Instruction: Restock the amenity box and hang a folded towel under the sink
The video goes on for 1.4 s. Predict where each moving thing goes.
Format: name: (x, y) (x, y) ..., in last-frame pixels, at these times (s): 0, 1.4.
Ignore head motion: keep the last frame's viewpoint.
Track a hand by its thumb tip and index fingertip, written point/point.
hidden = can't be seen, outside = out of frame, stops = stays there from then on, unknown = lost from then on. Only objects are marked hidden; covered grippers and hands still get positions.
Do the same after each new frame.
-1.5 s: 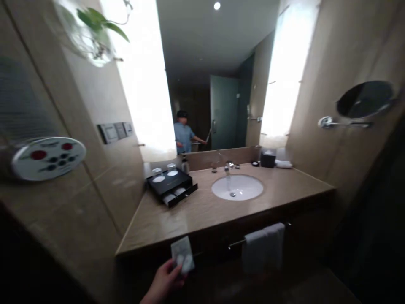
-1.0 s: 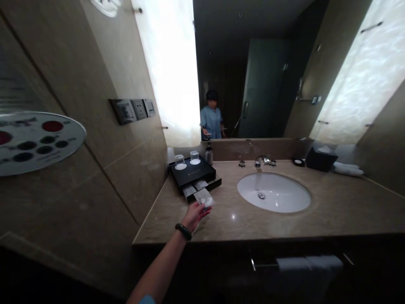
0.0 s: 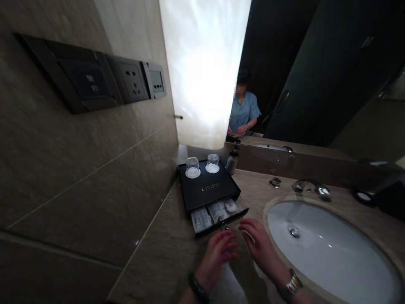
black amenity box drawer: (218, 216) (215, 229)
left hand: (228, 233)/(228, 230) (237, 251)/(237, 246)
right hand: (244, 232)/(237, 228) (234, 215)/(228, 212)

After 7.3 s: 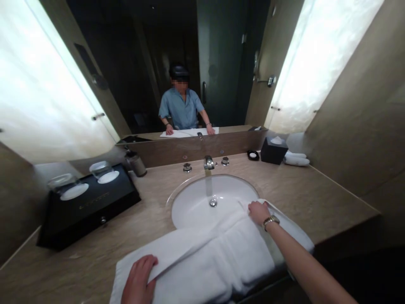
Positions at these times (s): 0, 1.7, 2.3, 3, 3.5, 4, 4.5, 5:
white hand towel: (212, 258) (216, 279) (204, 263) (202, 265) outside outside outside (252, 297)
left hand: (147, 276)/(156, 263) outside (193, 257)/(191, 239) outside (168, 271)/(159, 256) outside outside outside
right hand: (252, 212)/(249, 211) (325, 246)/(315, 230) (219, 261)/(212, 240) outside/(203, 262) outside outside (275, 296)/(275, 292) (262, 300)/(252, 282)

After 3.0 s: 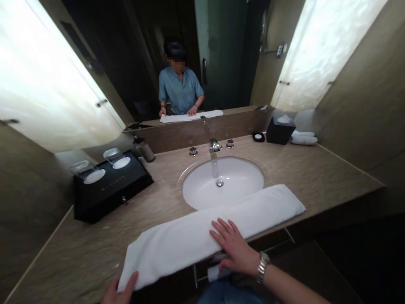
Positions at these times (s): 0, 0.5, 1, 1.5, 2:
white hand towel: (212, 231) (232, 298) outside (268, 266) (254, 255)
left hand: (137, 273)/(130, 280) (185, 233)/(175, 223) outside outside (216, 278)/(215, 262)
right hand: (222, 265)/(213, 228) outside outside/(309, 292) (275, 254)/(274, 252) (263, 257)/(254, 244)

